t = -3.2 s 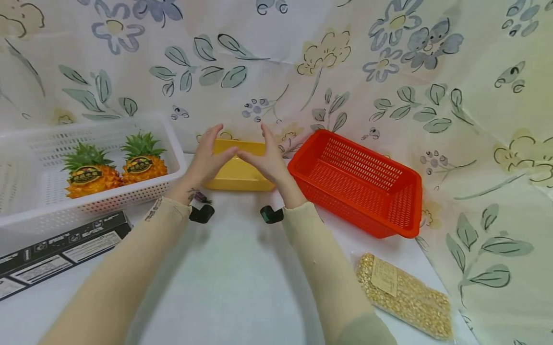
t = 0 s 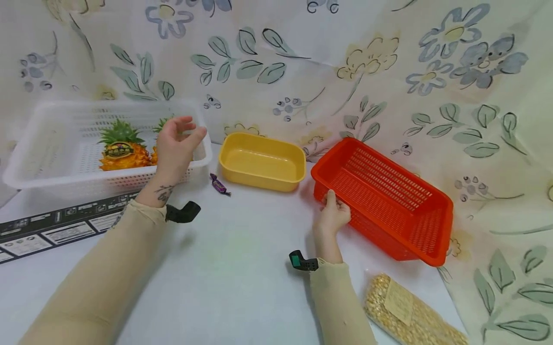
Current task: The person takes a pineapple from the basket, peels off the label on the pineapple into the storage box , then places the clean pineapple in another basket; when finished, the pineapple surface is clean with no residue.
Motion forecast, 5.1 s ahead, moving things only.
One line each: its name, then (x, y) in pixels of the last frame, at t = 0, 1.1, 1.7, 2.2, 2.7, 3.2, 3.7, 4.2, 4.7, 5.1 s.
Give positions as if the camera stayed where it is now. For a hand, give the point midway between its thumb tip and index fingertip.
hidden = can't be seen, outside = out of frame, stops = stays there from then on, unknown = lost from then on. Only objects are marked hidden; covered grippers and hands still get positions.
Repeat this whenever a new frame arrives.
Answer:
small pineapple: (157, 149) (157, 149) (157, 149) (187, 147) (191, 147) (196, 146) (201, 137) (281, 159) (383, 256) (302, 287)
oval pineapple label sticker: hidden hidden hidden hidden hidden hidden hidden hidden (235, 178) (233, 232)
left hand: (195, 122) (180, 125) (178, 136) (183, 144) (179, 146) (183, 144) (179, 128) (203, 132) (241, 184) (240, 233)

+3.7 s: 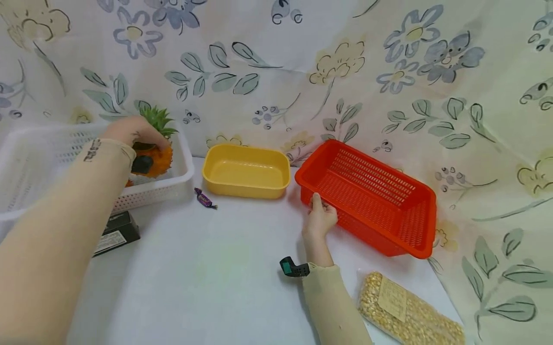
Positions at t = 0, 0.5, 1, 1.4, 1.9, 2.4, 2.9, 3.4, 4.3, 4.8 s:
small pineapple: (156, 151) (213, 168) (286, 249) (256, 292) (258, 299) (263, 294) (258, 280) (252, 273) (251, 246) (251, 233)
oval pineapple label sticker: hidden hidden (213, 190) (215, 244) (221, 250) (225, 245) (218, 238) (219, 237) (224, 216) (228, 205)
left hand: (156, 144) (177, 146) (219, 194) (223, 245) (228, 255) (231, 254) (230, 242) (212, 244) (220, 221) (223, 212)
right hand: (316, 195) (320, 198) (320, 199) (319, 202) (302, 203) (271, 224) (264, 238) (265, 240) (272, 229) (274, 220)

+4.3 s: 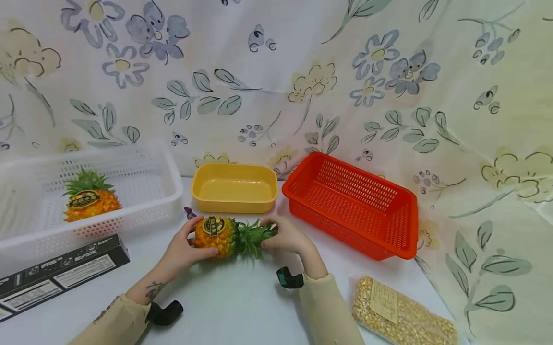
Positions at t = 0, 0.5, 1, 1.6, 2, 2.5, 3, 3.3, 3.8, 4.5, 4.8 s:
small pineapple: (224, 238) (227, 228) (230, 224) (229, 225) (228, 225) (224, 229) (224, 229) (224, 230) (224, 227) (229, 226) (228, 225)
oval pineapple label sticker: (213, 226) (217, 216) (221, 213) (220, 212) (221, 214) (217, 217) (217, 217) (216, 215) (227, 213) (252, 168) (248, 179)
left hand: (209, 232) (212, 223) stops
right hand: (259, 236) (261, 228) (263, 226) (263, 211) (239, 203) (218, 204) (217, 210) (215, 207) (227, 214) (254, 173) (250, 180)

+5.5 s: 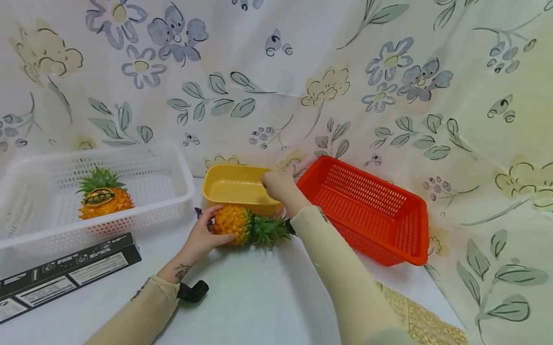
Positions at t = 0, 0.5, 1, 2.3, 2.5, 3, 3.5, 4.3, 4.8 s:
small pineapple: (239, 225) (238, 225) (234, 223) (234, 236) (237, 244) (250, 257) (258, 259) (253, 253) (251, 251)
left hand: (226, 221) (226, 221) (227, 220) (164, 203) stops
right hand: (268, 188) (250, 190) (232, 225) (229, 239) (232, 248) (250, 262) (257, 263) (256, 248) (248, 249)

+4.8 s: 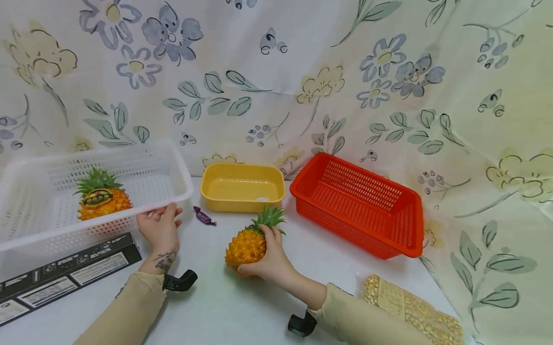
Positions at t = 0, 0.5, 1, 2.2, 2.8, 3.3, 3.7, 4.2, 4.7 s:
small pineapple: (250, 247) (254, 250) (254, 257) (327, 170) (324, 195) stops
right hand: (247, 246) (249, 253) (249, 261) (325, 168) (318, 184) (309, 174) (297, 176) (292, 204) (310, 204)

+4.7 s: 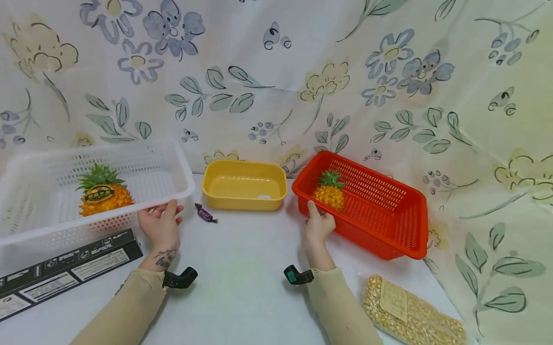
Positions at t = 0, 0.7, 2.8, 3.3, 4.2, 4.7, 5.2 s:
small pineapple: (105, 196) (105, 196) (105, 196) (108, 195) (114, 195) (113, 190) (127, 166)
left hand: (161, 196) (187, 204) (104, 169) unknown

